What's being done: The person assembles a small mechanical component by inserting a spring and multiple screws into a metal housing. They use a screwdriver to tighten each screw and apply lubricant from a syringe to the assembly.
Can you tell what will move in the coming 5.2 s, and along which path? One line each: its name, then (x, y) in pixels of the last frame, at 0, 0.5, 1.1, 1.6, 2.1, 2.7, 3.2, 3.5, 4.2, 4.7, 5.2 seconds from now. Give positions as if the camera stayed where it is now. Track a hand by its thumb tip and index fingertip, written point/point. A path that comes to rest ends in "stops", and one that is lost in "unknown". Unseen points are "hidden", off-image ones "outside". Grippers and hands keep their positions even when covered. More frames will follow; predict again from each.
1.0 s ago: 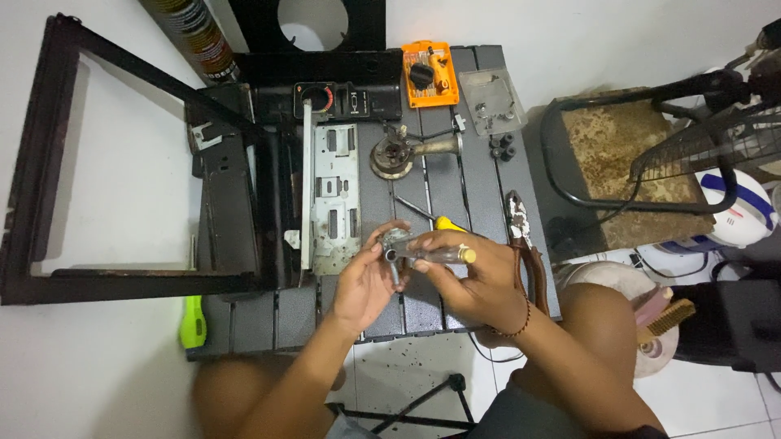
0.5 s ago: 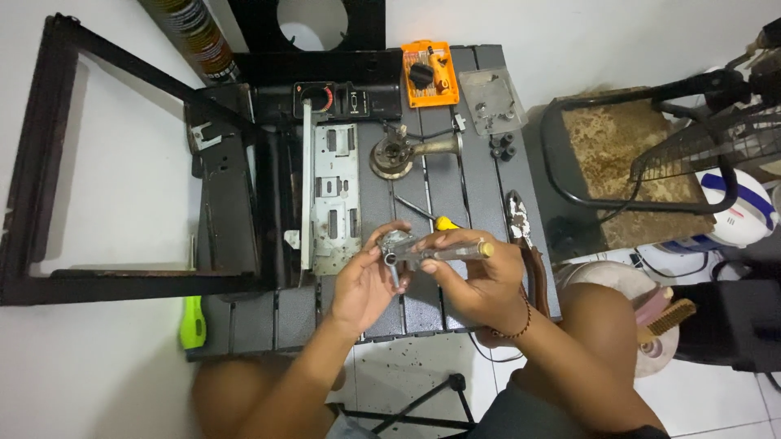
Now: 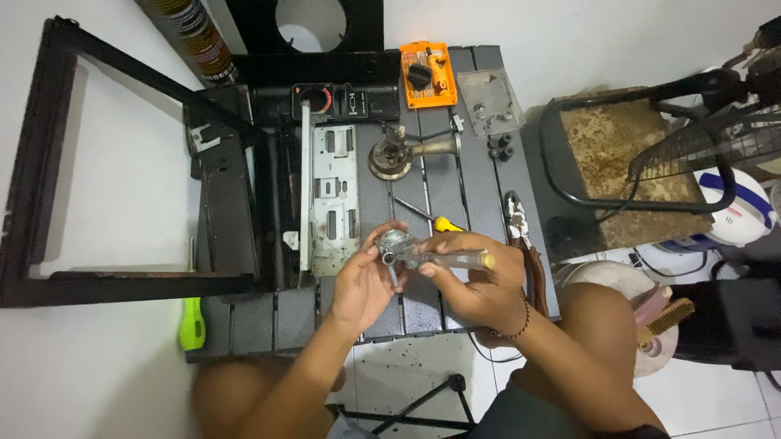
clear-handled screwdriver with yellow cap: (447, 259) (447, 253) (444, 263) (442, 261) (444, 253) (434, 250) (443, 249) (487, 226) (449, 254) (451, 252) (442, 264)
right hand: (420, 260)/(441, 249) (427, 254)/(439, 243) (422, 259)/(435, 255) (425, 261)/(430, 249) (422, 257)/(429, 246) (410, 252)/(422, 241) (422, 248)/(436, 238) (469, 227)/(488, 218) (416, 255)/(439, 247) (425, 248)/(445, 242) (413, 255)/(423, 262)

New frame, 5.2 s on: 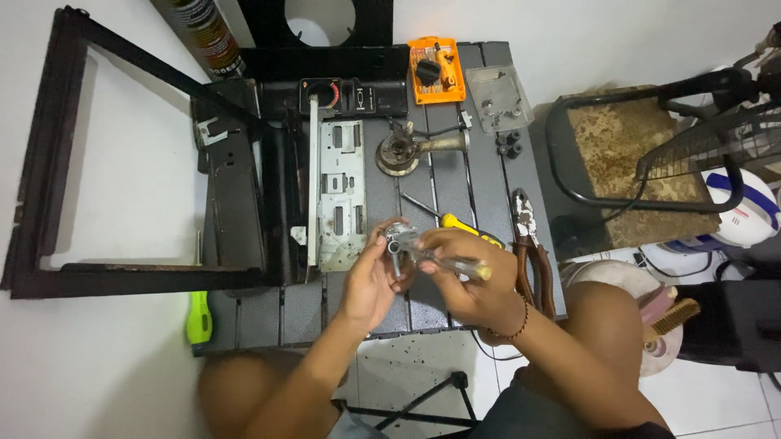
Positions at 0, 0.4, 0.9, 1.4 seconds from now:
clear-handled screwdriver with yellow cap: (448, 262) (442, 250) (448, 256) (446, 246)
right hand: (418, 253)/(428, 260) (421, 246)/(426, 245) (421, 254)/(435, 250) (417, 245)/(427, 237)

